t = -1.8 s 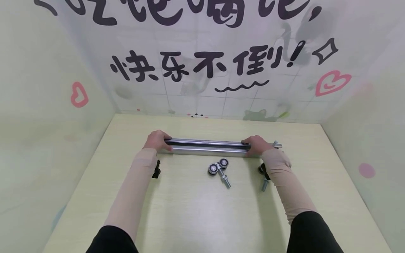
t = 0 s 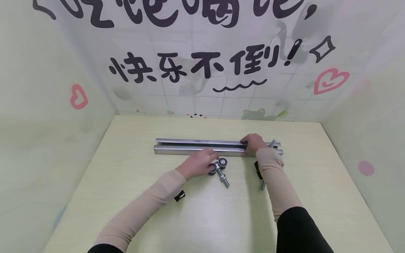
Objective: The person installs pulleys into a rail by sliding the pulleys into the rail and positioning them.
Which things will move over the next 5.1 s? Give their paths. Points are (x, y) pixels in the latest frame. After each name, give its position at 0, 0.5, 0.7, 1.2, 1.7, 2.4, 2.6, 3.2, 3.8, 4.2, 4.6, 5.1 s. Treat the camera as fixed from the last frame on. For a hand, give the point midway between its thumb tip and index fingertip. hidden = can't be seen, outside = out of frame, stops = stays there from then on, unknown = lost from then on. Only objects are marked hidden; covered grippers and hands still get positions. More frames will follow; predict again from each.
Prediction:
metal four-wheel pulley with bolt: (220, 169) (217, 167) (217, 167) (217, 167) (217, 166) (217, 167) (219, 165) (219, 173) (220, 172) (220, 172) (216, 172) (208, 171)
left hand: (211, 163) (224, 185) (222, 185) (221, 183) (220, 183) (219, 181) (218, 174) (216, 164) (215, 167) (215, 166) (211, 165) (201, 164)

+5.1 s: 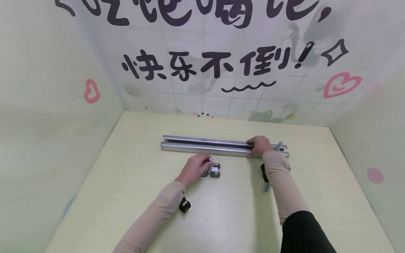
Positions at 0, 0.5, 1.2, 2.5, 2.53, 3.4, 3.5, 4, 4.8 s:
metal four-wheel pulley with bolt: (213, 170) (203, 167) (189, 165) (166, 159) (166, 159) (153, 154) (152, 153) (151, 148) (153, 143)
left hand: (208, 162) (198, 160) (182, 155) (157, 148) (156, 148) (143, 142) (142, 141) (141, 137) (142, 131)

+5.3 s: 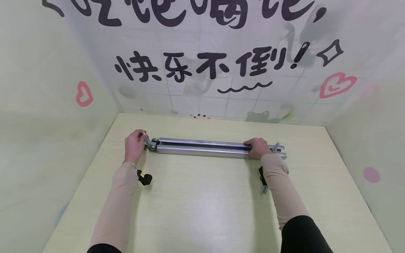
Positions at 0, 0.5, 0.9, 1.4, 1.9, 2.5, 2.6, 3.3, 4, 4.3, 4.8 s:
metal four-wheel pulley with bolt: (151, 144) (153, 143) (155, 142) (159, 142) (167, 141) stops
left hand: (140, 133) (145, 133) (149, 133) (154, 134) (162, 135) (165, 135) (165, 135) (163, 145) stops
right hand: (240, 149) (240, 149) (240, 149) (240, 149) (240, 149) (240, 149) (240, 149) (240, 149) (239, 150) (237, 150) (216, 138)

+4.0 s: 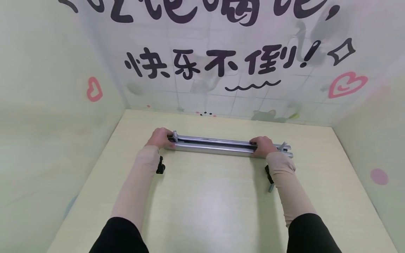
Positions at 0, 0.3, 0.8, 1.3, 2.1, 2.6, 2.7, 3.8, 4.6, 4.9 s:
metal four-wheel pulley with bolt: (175, 137) (175, 137) (175, 137) (175, 137) (176, 139) (176, 139) (176, 139) (183, 140) (194, 139) (196, 140)
right hand: (246, 148) (244, 148) (222, 136) (190, 134) (170, 136) (171, 135) (171, 135) (178, 134) (188, 134) (190, 135)

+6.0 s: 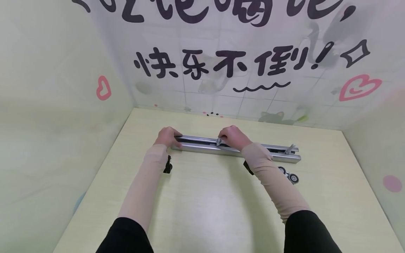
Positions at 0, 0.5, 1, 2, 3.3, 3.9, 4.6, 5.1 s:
metal four-wheel pulley with bolt: (219, 142) (224, 142) (230, 144) (235, 142) stops
left hand: (177, 141) (177, 141) (177, 141) (177, 141) (178, 141) (185, 140) (249, 174) (273, 191)
right hand: (214, 138) (220, 138) (227, 139) (239, 140) (258, 148) stops

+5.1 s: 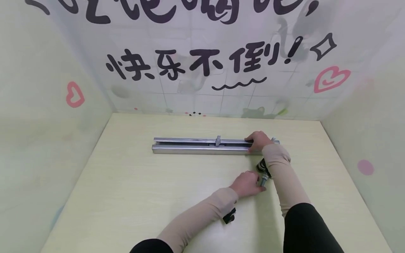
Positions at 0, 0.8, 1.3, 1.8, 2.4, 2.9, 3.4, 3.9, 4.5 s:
metal four-wheel pulley with bolt: (264, 172) (264, 173) (262, 175) (250, 178) (234, 180) (234, 179) (225, 177) stops
left hand: (255, 186) (249, 186) (240, 184) (225, 185) (209, 184) (209, 181) (203, 173) (208, 169) (219, 170)

